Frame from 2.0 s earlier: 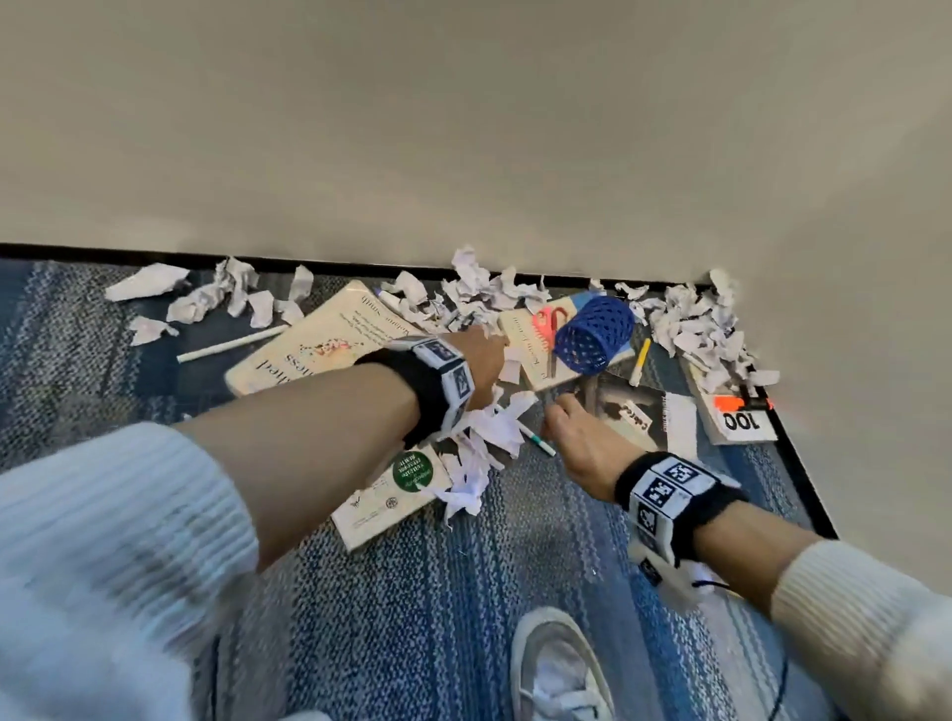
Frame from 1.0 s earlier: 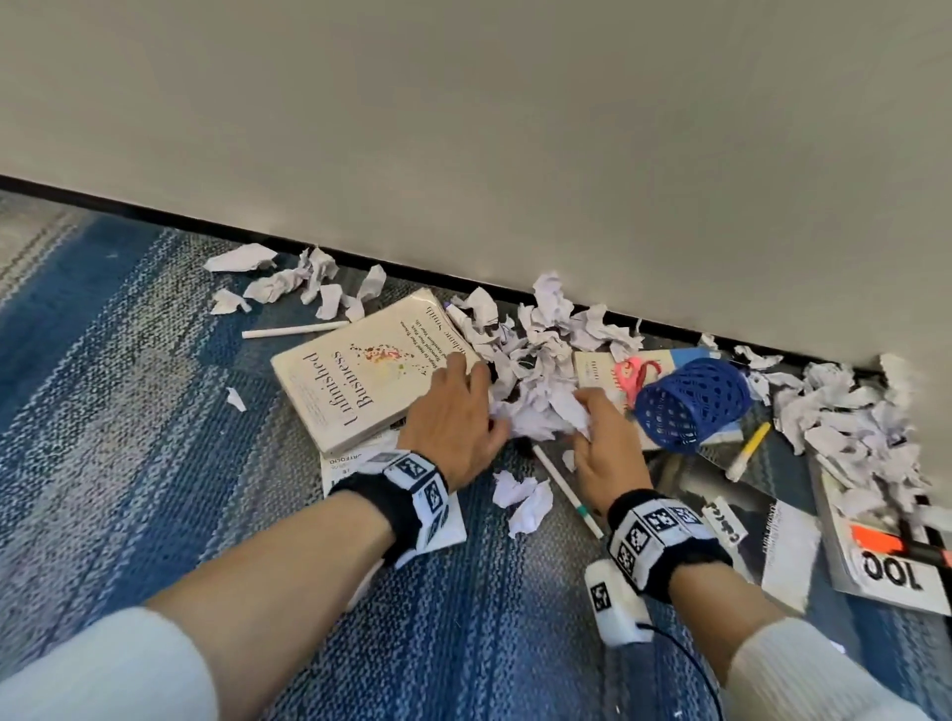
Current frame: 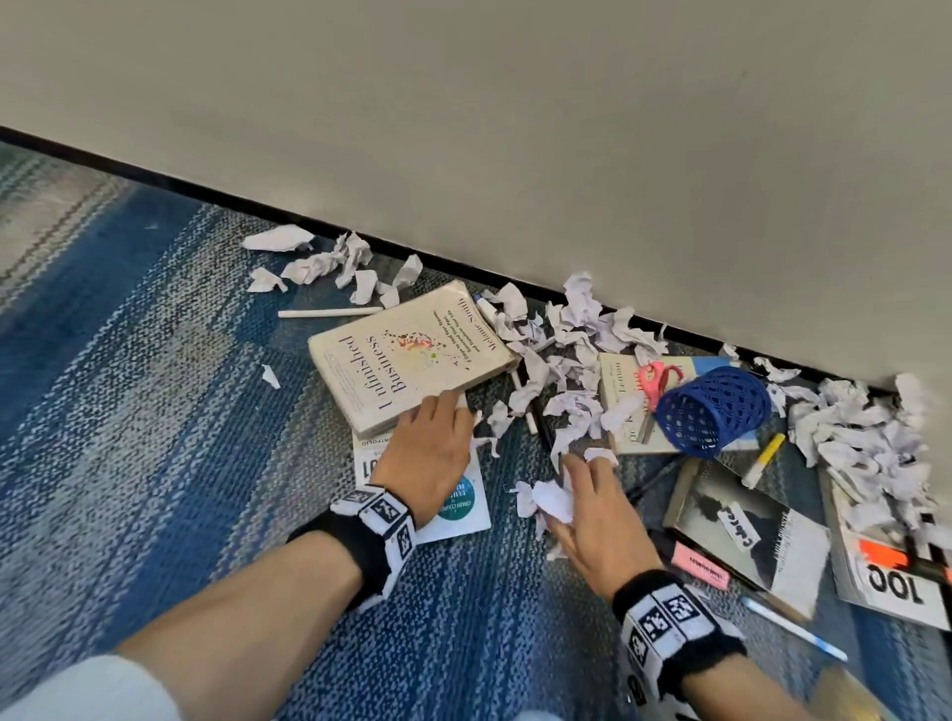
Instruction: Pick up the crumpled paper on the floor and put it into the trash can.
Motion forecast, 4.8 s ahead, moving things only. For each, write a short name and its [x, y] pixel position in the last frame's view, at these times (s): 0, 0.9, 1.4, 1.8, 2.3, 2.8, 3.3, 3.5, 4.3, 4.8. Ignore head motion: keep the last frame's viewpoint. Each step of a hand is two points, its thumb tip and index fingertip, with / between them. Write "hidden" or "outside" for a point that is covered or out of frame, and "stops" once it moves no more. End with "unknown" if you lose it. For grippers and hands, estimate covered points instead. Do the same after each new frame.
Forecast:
bunch of crumpled white paper: [562, 483] [570, 409] [571, 394] [588, 347] [567, 346] [700, 424] hidden hidden hidden hidden
left hand: [452, 458]/[455, 434] [523, 411]/[549, 337] [543, 395]/[535, 382] [538, 332]/[529, 325] [538, 353]/[549, 328] [657, 419]/[655, 392] outside unknown
right hand: [543, 513]/[558, 466] [563, 424]/[590, 367] [571, 425]/[585, 429] [592, 357]/[614, 347] [566, 370]/[579, 349] [709, 443]/[736, 475] unknown

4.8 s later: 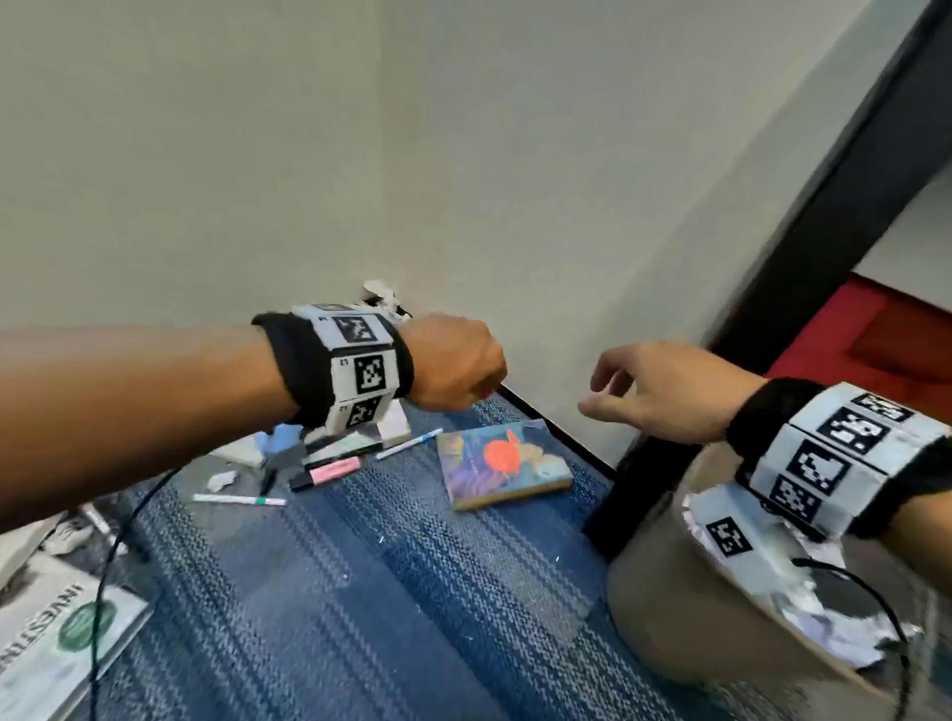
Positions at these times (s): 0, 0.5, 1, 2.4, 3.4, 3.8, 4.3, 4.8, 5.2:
bunch of crumpled white paper: [177, 402] [177, 402] [177, 402] [141, 428] [169, 426] [181, 424] [199, 424] [195, 439] [171, 441]
left hand: [472, 387]/[466, 393] [94, 416]/[86, 429] [46, 536]/[47, 533] [71, 418]/[26, 435] [111, 436]/[116, 434] [133, 417]/[112, 437] [178, 440]/[181, 401] [172, 452]/[168, 448] [128, 446]/[130, 417]
right hand: [574, 405]/[592, 393] [278, 373]/[299, 358] [215, 476]/[192, 465] [155, 429]/[158, 420] [146, 434]/[168, 425] [233, 367]/[243, 354] [241, 402]/[242, 393] [188, 402]/[224, 388] [200, 378]/[221, 371]

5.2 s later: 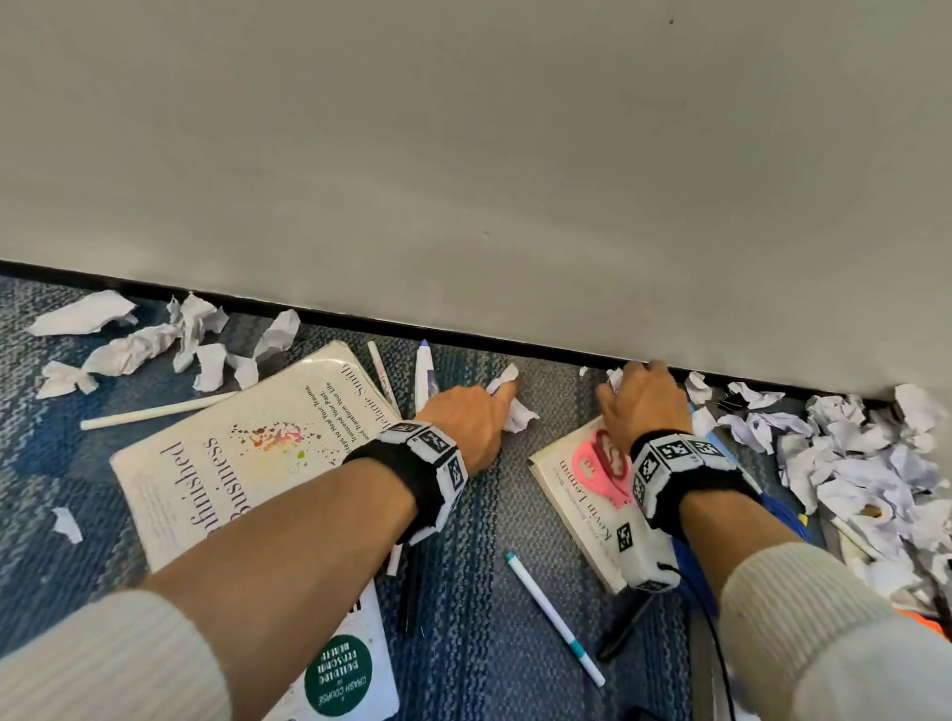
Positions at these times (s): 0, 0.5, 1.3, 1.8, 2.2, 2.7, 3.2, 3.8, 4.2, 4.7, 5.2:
bunch of crumpled white paper: [510, 401] [492, 407] hidden hidden hidden hidden hidden [94, 306] [123, 322] [47, 330] [56, 350]
crumpled white paper scraps: [168, 339] [168, 339] [168, 339] [168, 339] [168, 339] [168, 339] [168, 339] [186, 335] [206, 334] [198, 322] [219, 353]
left hand: [488, 417]/[509, 375] [508, 429]/[483, 428] [293, 416]/[277, 405] [45, 490]/[12, 481] [77, 512]/[78, 504] [62, 540]/[65, 522] [32, 393]/[33, 383] [139, 309]/[56, 255] [121, 342]/[112, 320] [57, 350]/[49, 334] [92, 353]/[69, 350]
right hand: [605, 380]/[628, 382] [572, 366]/[597, 379] [536, 388]/[544, 409] [230, 363]/[317, 417] [443, 498]/[470, 478] [458, 460]/[472, 468] [192, 363]/[239, 308] [224, 358]/[229, 352] [175, 379]/[184, 322] [193, 349]/[185, 311] [190, 352]/[214, 341]

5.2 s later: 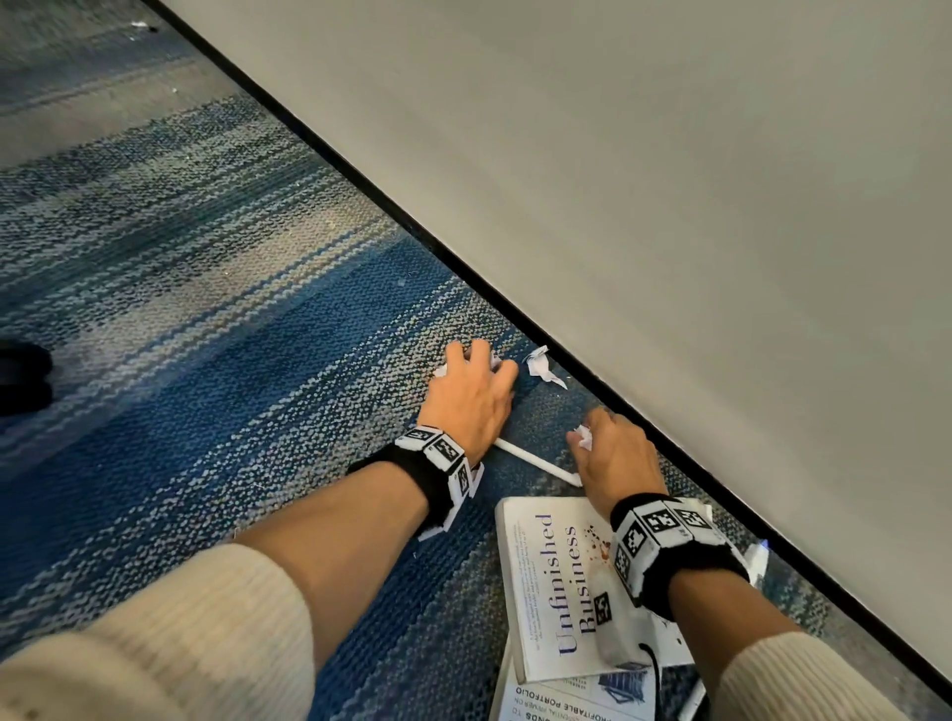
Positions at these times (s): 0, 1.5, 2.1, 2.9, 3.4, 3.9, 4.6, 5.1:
bunch of crumpled white paper: [479, 364] outside hidden hidden hidden hidden hidden hidden
crumpled white paper scraps: [583, 437] outside hidden hidden hidden hidden hidden hidden
left hand: [512, 390]/[493, 374] outside unknown
right hand: [574, 429]/[587, 425] outside unknown

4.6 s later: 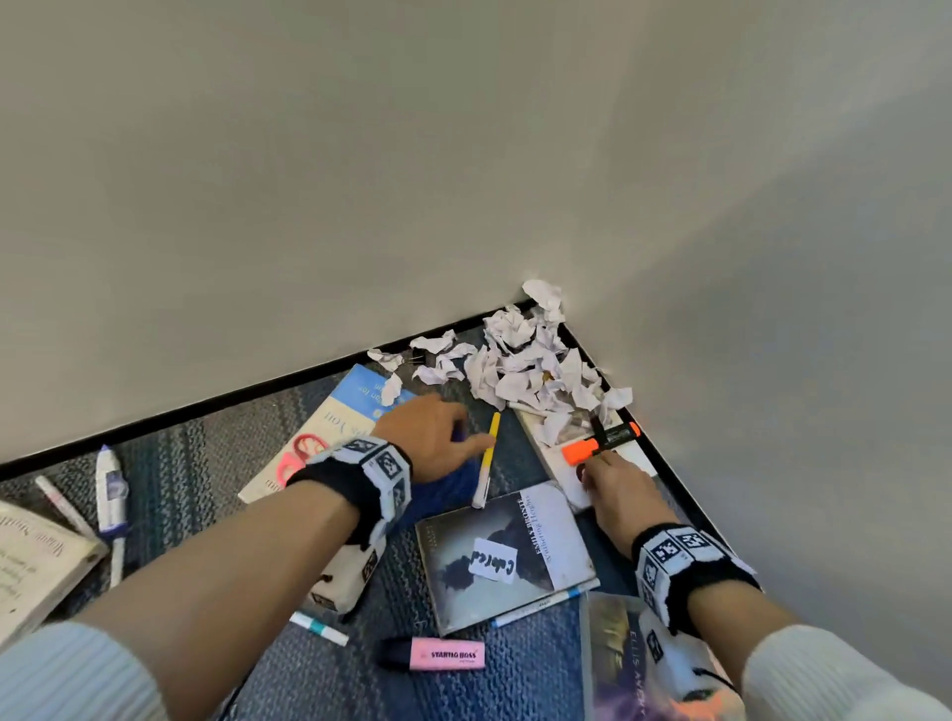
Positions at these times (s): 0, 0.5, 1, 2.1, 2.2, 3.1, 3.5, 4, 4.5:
pile of crumpled white paper: [533, 364] [513, 351] [527, 335] [517, 328] [517, 328] [486, 359] [471, 386] [576, 346] [587, 451]
left hand: [491, 437]/[456, 439] [423, 399]/[409, 373] [492, 374]/[472, 353] [442, 365]/[409, 356] [430, 380]/[385, 357] [403, 396]/[411, 404] [445, 379]/[450, 322] [508, 407]/[487, 385] [511, 443]/[509, 428]
right hand: [601, 488]/[585, 481] [503, 389]/[539, 352] [523, 397]/[528, 387] [530, 448]/[539, 431] [525, 445]/[533, 430] [486, 368]/[489, 348] [473, 389]/[480, 388] [573, 342]/[580, 322] [589, 446]/[587, 445]

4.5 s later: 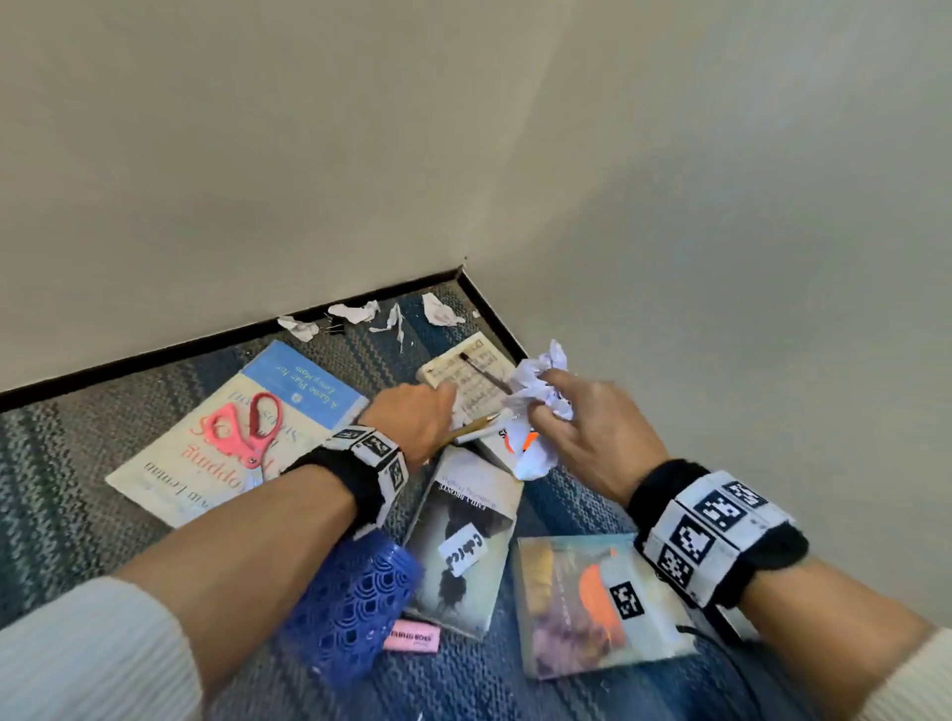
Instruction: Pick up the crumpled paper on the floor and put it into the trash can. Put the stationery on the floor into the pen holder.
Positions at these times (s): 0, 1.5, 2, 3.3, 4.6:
pile of crumpled white paper: [537, 401] outside outside hidden hidden
blue mesh pen holder: [348, 602] [348, 602] [348, 602] [526, 540] [64, 412]
left hand: [447, 406]/[442, 393] outside outside [534, 587]/[512, 458] [382, 375]/[365, 358]
right hand: [535, 399]/[530, 399] outside outside [566, 483]/[539, 529] [468, 383]/[473, 382]

